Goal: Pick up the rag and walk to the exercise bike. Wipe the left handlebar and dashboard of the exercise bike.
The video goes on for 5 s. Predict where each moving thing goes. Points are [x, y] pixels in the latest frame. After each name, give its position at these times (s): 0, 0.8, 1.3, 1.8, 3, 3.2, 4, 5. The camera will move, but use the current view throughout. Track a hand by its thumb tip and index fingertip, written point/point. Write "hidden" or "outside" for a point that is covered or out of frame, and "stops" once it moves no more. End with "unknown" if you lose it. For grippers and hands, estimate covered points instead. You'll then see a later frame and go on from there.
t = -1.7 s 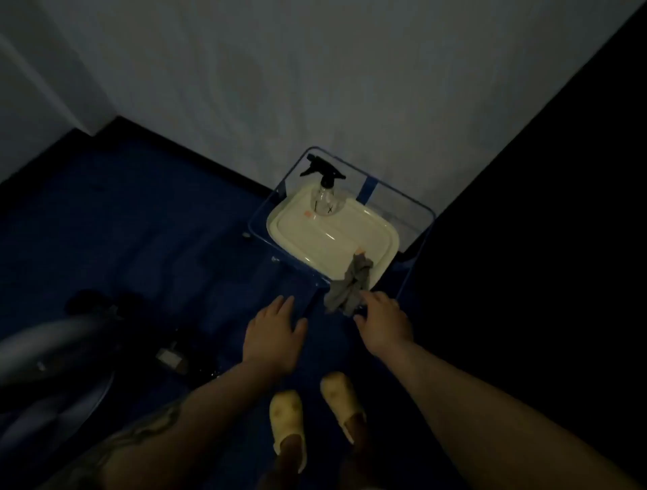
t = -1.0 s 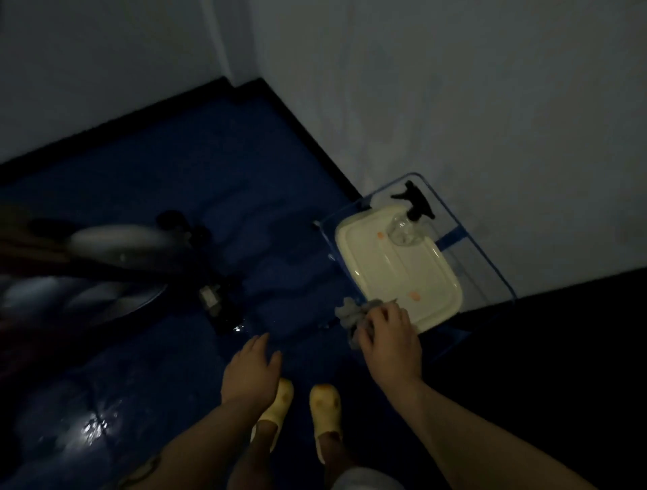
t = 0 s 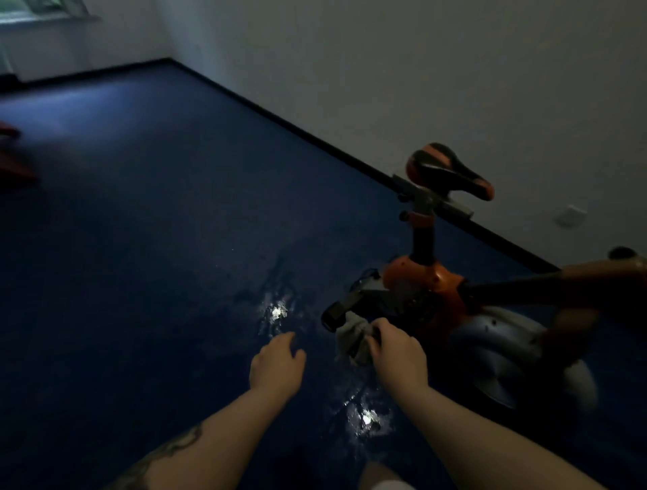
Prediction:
gray rag: [355, 336] [279, 202] [301, 155] [363, 127] [514, 140] [544, 149] outside outside
left hand: [299, 347]/[293, 331] [244, 201]/[244, 201] [281, 149]/[283, 149] [348, 120]/[352, 121] [515, 131]/[526, 136] [553, 136]/[564, 144] outside outside
right hand: [369, 332]/[371, 330] [288, 197]/[289, 198] [309, 153]/[310, 155] [369, 125]/[369, 127] [520, 136]/[518, 139] [547, 145]/[545, 148] outside outside

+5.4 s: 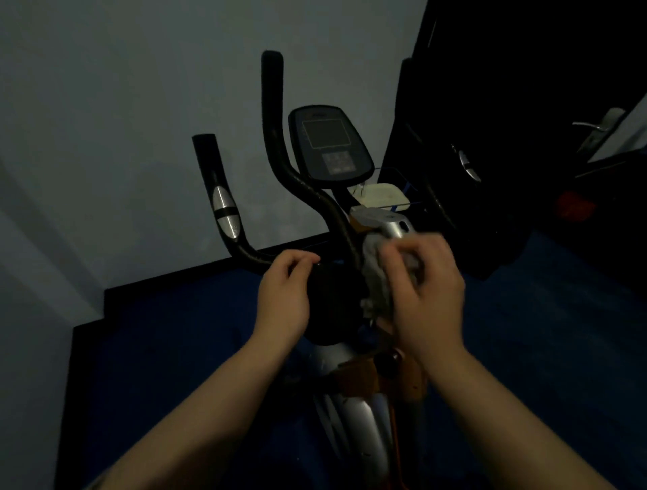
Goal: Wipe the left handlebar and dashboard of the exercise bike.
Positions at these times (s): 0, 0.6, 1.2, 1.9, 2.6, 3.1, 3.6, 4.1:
gray rag: [378, 271] [360, 277] [341, 277] [353, 249] [355, 236] [334, 193] [346, 227] [299, 170]
left hand: [306, 257]/[322, 257] [298, 263]/[320, 263] [286, 264]/[313, 271] [307, 224]/[307, 221] [314, 241]/[314, 234] [315, 241]/[315, 237] [312, 236]/[315, 231] [253, 165]/[257, 160]
right hand: [381, 253]/[380, 256] [357, 277]/[358, 274] [308, 293]/[307, 289] [349, 251]/[352, 251] [338, 238]/[352, 241] [316, 193]/[328, 194] [328, 227]/[340, 226] [283, 170]/[296, 166]

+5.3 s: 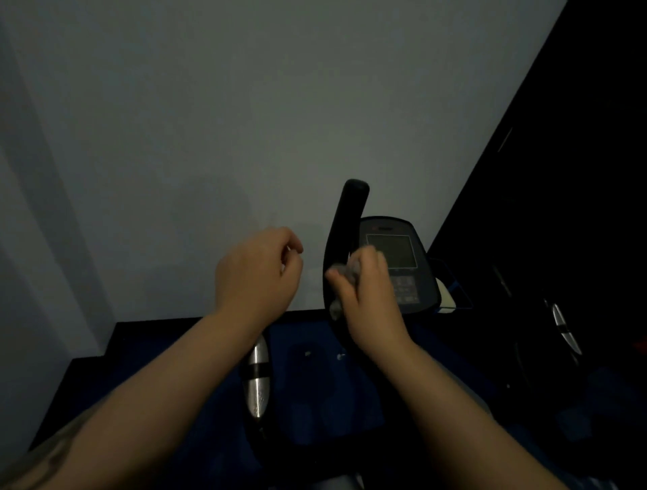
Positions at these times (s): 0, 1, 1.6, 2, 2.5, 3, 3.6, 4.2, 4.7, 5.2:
gray rag: [346, 277] [326, 288] [334, 267] [338, 280] [364, 198] [382, 207] [350, 237] [329, 229] [318, 249] [341, 347]
left hand: [292, 248]/[298, 248] [294, 253]/[297, 254] [293, 252]/[296, 255] [294, 252]/[297, 257] [290, 253]/[296, 255] [289, 256]/[294, 257] [289, 249]/[293, 255] [283, 262]/[291, 266] [274, 281]/[288, 273] [269, 300]/[281, 254]
right hand: [332, 268]/[346, 274] [333, 276]/[343, 277] [324, 262]/[340, 263] [323, 275]/[342, 280] [362, 187]/[381, 191] [366, 179]/[368, 175] [350, 222]/[359, 219] [325, 232]/[325, 223] [311, 245]/[317, 241] [332, 350]/[326, 334]

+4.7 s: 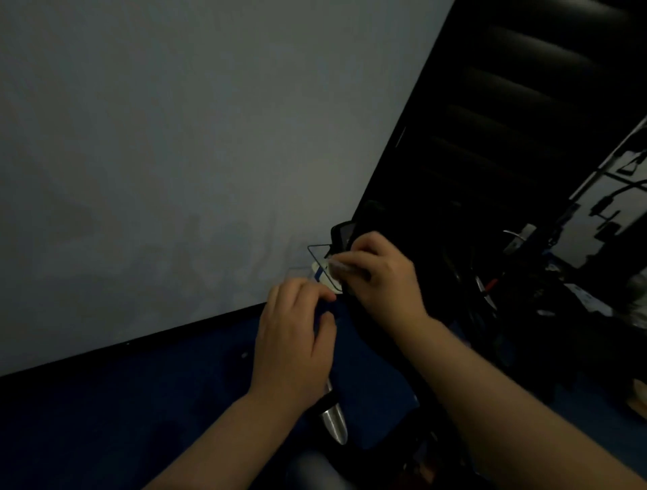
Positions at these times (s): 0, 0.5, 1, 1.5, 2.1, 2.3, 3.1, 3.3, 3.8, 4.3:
gray rag: [343, 268] [392, 356] [406, 342] [451, 416] [477, 419] [453, 383] [447, 386] [439, 371] [489, 395] [425, 435]
left hand: [326, 310]/[335, 299] [323, 329]/[324, 281] [377, 368]/[385, 330] [423, 390]/[434, 369] [454, 407]/[448, 361] [459, 414]/[442, 356] [450, 414]/[439, 359] [450, 414]/[441, 361] [449, 411]/[439, 361] [357, 417]/[354, 385]
right hand: [336, 265]/[339, 260] [382, 360]/[375, 347] [395, 342]/[396, 336] [435, 408]/[441, 405] [467, 403]/[470, 403] [438, 380]/[438, 378] [435, 380]/[437, 381] [439, 374]/[439, 374] [471, 372]/[475, 371] [431, 447]/[405, 422]

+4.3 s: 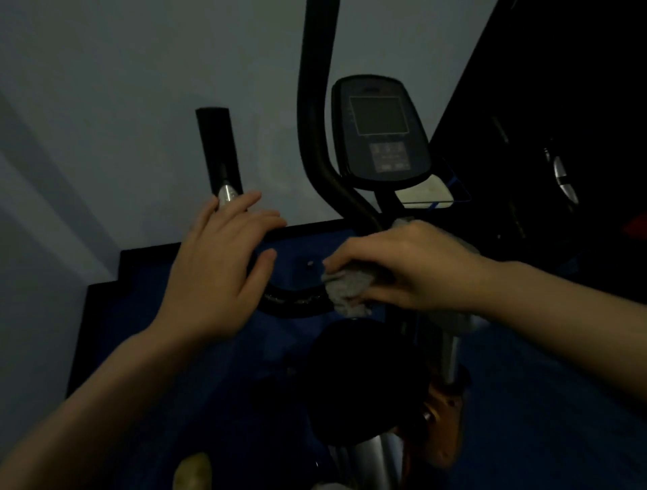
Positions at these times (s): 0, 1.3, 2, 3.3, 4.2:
gray rag: [351, 287] [253, 293] [211, 213] [235, 230] [321, 291]
left hand: [270, 250]/[284, 226] [205, 217]/[246, 203] [184, 133]/[212, 98] [238, 151]/[266, 149] [246, 162]/[261, 164]
right hand: [355, 300]/[328, 269] [233, 298]/[259, 262] [224, 184]/[232, 212] [249, 211]/[253, 243] [333, 285]/[347, 298]

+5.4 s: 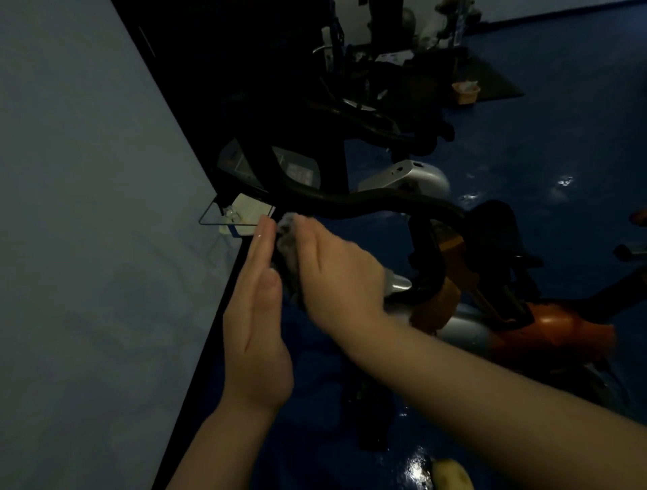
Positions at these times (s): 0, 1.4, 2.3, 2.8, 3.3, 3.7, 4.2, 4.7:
gray rag: [290, 253] [399, 278] [391, 282] [262, 198] [348, 253] [399, 276] [402, 244] [440, 339]
left hand: [272, 269]/[269, 221] [362, 261]/[357, 258] [297, 260]/[288, 220] [267, 256]/[256, 207] [336, 255]/[333, 210] [364, 270]/[367, 246] [372, 272]/[370, 250] [407, 338]/[392, 279]
right hand: [297, 228]/[294, 241] [414, 245]/[429, 249] [420, 263]/[404, 283] [267, 200]/[265, 219] [352, 269]/[359, 249] [416, 265]/[428, 248] [417, 214]/[429, 225] [459, 315]/[459, 321]

